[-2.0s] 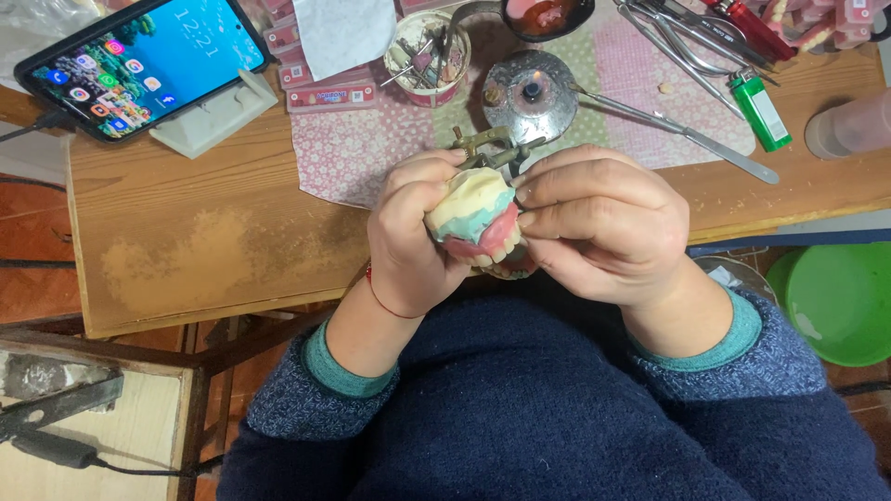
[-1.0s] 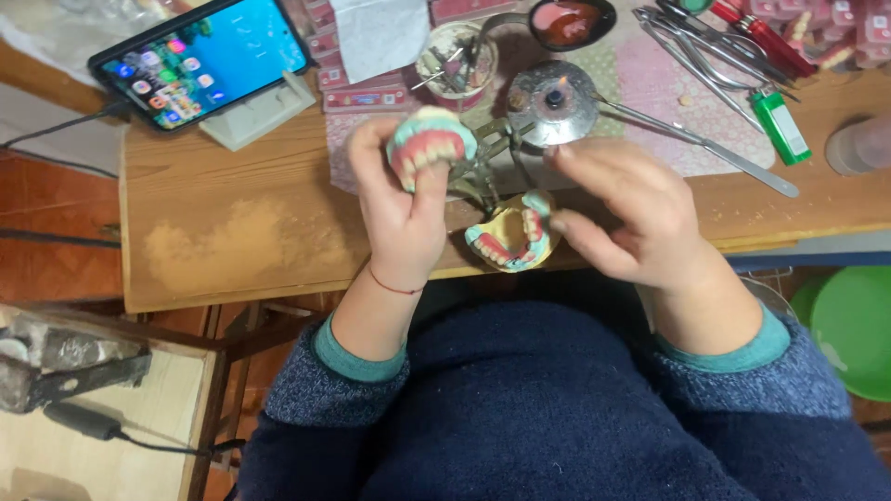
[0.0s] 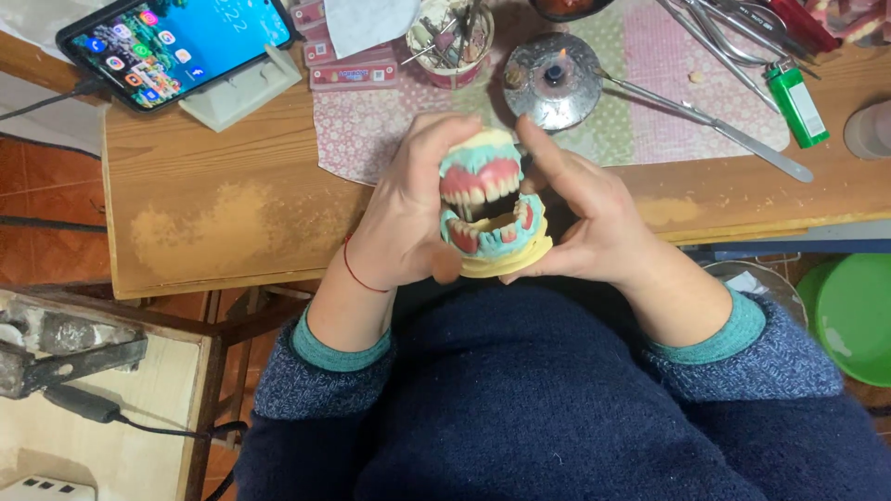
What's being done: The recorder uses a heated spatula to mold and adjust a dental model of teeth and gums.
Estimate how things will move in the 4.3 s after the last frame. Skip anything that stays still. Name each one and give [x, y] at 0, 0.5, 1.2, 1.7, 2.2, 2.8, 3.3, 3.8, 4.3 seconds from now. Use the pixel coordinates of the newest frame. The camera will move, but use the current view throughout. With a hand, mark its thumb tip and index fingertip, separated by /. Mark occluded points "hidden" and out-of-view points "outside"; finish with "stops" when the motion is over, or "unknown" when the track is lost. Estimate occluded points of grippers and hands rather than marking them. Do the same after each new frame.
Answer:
dental model on metal articulator: [487, 202] [504, 213] [493, 202] [492, 197] [489, 195] [486, 196] [491, 200] [499, 195] [507, 196]
left hand: [448, 278]/[462, 126] [500, 327]/[492, 149] [527, 246]/[479, 143] [528, 239]/[478, 137] [526, 238]/[477, 134] [518, 241]/[480, 135] [510, 294]/[487, 137] [520, 249]/[491, 137] [514, 224]/[499, 140]
right hand: [505, 275]/[532, 114] [513, 284]/[528, 147] [507, 262]/[551, 182] [510, 249]/[535, 199] [506, 246]/[531, 198] [502, 252]/[529, 201] [499, 250]/[561, 204] [505, 245]/[562, 201] [502, 244]/[564, 203]

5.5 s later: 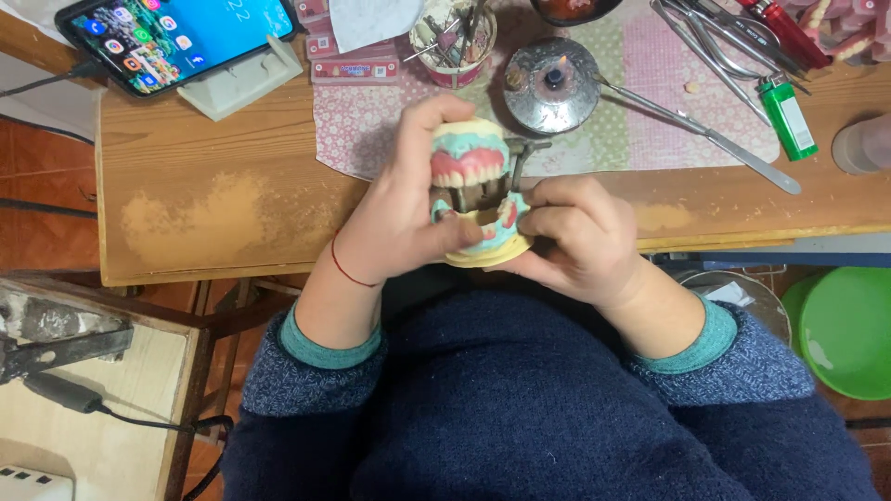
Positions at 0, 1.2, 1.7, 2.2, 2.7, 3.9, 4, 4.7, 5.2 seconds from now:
dental model on metal articulator: [476, 192] [461, 173] [460, 231] [454, 233] [455, 238] [454, 243] [455, 243] [457, 236] [459, 237]
metal wax spatula: [654, 107] [709, 83] [665, 75] [685, 26] [662, 72] [593, 169] [594, 169] [653, 77] [647, 82]
left hand: [489, 233]/[452, 115] [438, 100]/[441, 80] [469, 144]/[484, 137] [476, 150]/[498, 157] stops
right hand: [490, 253]/[534, 220] [686, 119]/[689, 77] [691, 61]/[662, 63] [710, 22]/[678, 32] [704, 68]/[673, 74] [618, 181]/[597, 184] [619, 181]/[596, 184] [684, 65]/[648, 69] [686, 73]/[646, 79]

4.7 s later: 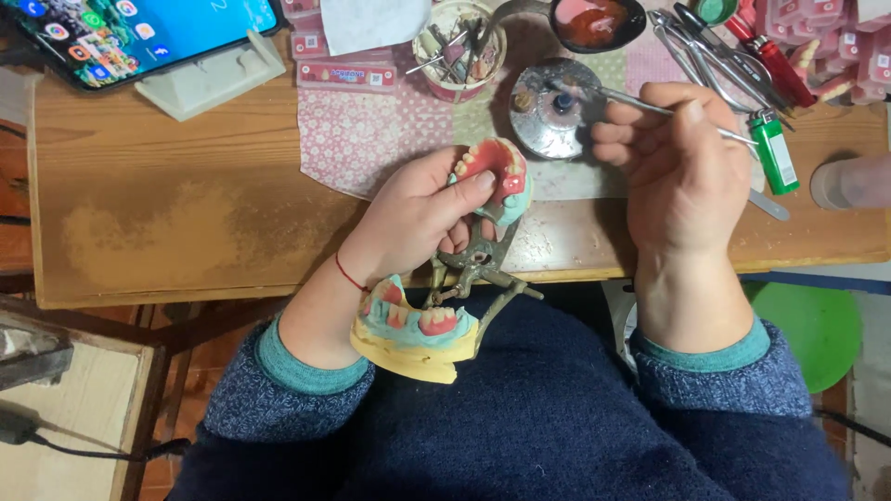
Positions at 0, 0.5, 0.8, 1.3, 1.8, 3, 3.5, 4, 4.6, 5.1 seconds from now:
metal wax spatula: [674, 114] [669, 119] [669, 119] [624, 201] [628, 199] [633, 209] [635, 205] [712, 72] [638, 205] [635, 222]
right hand: [705, 104]/[666, 102] [707, 113]/[663, 113] [706, 117]/[664, 113] [647, 205]/[618, 205] [653, 200]/[624, 200] [650, 215]/[626, 211] [649, 212]/[626, 204] [716, 61]/[691, 63] [654, 205]/[622, 201] [636, 234]/[613, 220]

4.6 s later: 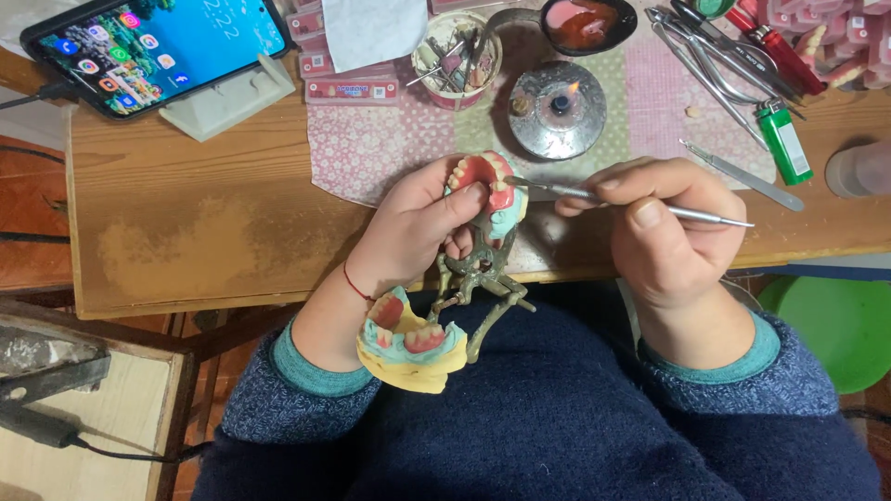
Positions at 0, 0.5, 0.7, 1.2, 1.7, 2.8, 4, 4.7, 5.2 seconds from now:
dental model on metal articulator: [464, 273] [462, 272] [461, 271] [461, 272] [462, 271] [461, 271] [459, 269] [434, 206] [442, 205]
metal wax spatula: [631, 203] [629, 219] [634, 213] [631, 208] [635, 212] [629, 208] [763, 77] [664, 129] [664, 129]
left hand: [478, 187]/[497, 187] [480, 187]/[498, 185] [478, 187]/[499, 186] [478, 186]/[497, 189] [478, 186]/[497, 186] [477, 185]/[498, 189] [463, 185]/[476, 177] [381, 140]/[372, 110] [387, 144]/[372, 109]
right hand: [646, 202]/[616, 200] [630, 232]/[608, 218] [636, 223]/[615, 203] [636, 223]/[615, 204] [641, 226]/[616, 214] [634, 222]/[611, 207] [758, 68]/[737, 61] [606, 197]/[612, 183] [607, 255]/[607, 253]

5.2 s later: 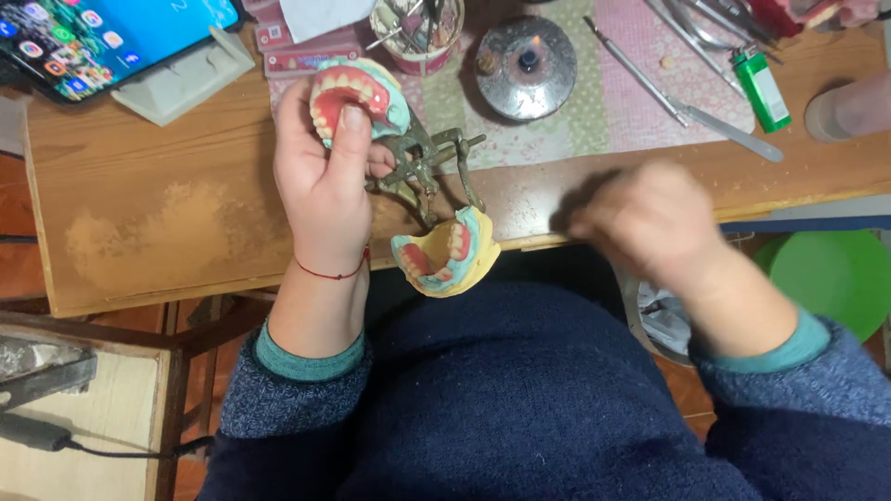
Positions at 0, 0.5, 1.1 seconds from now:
dental model on metal articulator: [414, 173] [429, 164] [452, 163]
left hand: [349, 110]/[333, 76] [362, 115]/[345, 88] [395, 122]/[363, 78]
right hand: [585, 212]/[585, 209] outside [669, 62]/[671, 48]

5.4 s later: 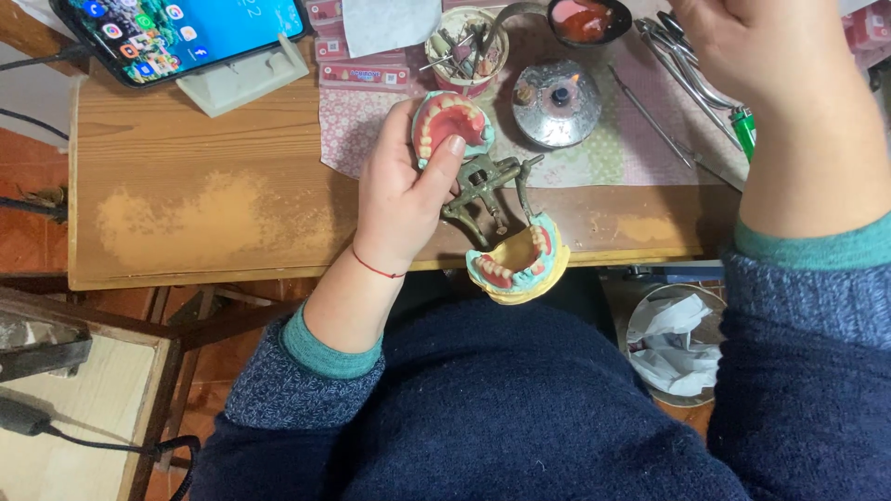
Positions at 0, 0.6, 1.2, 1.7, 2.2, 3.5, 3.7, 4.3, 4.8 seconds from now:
small artificial tooth: hidden [512, 134] [506, 146] [501, 157] [491, 155] [496, 158] [495, 160] [500, 165] hidden
left hand: [459, 140]/[446, 106] [460, 157]/[437, 116] [466, 164]/[445, 120] [469, 160]/[448, 120] [468, 163]/[445, 120] [470, 167]/[450, 123] [472, 164]/[452, 122] [473, 167]/[451, 123] [466, 160]/[451, 122]

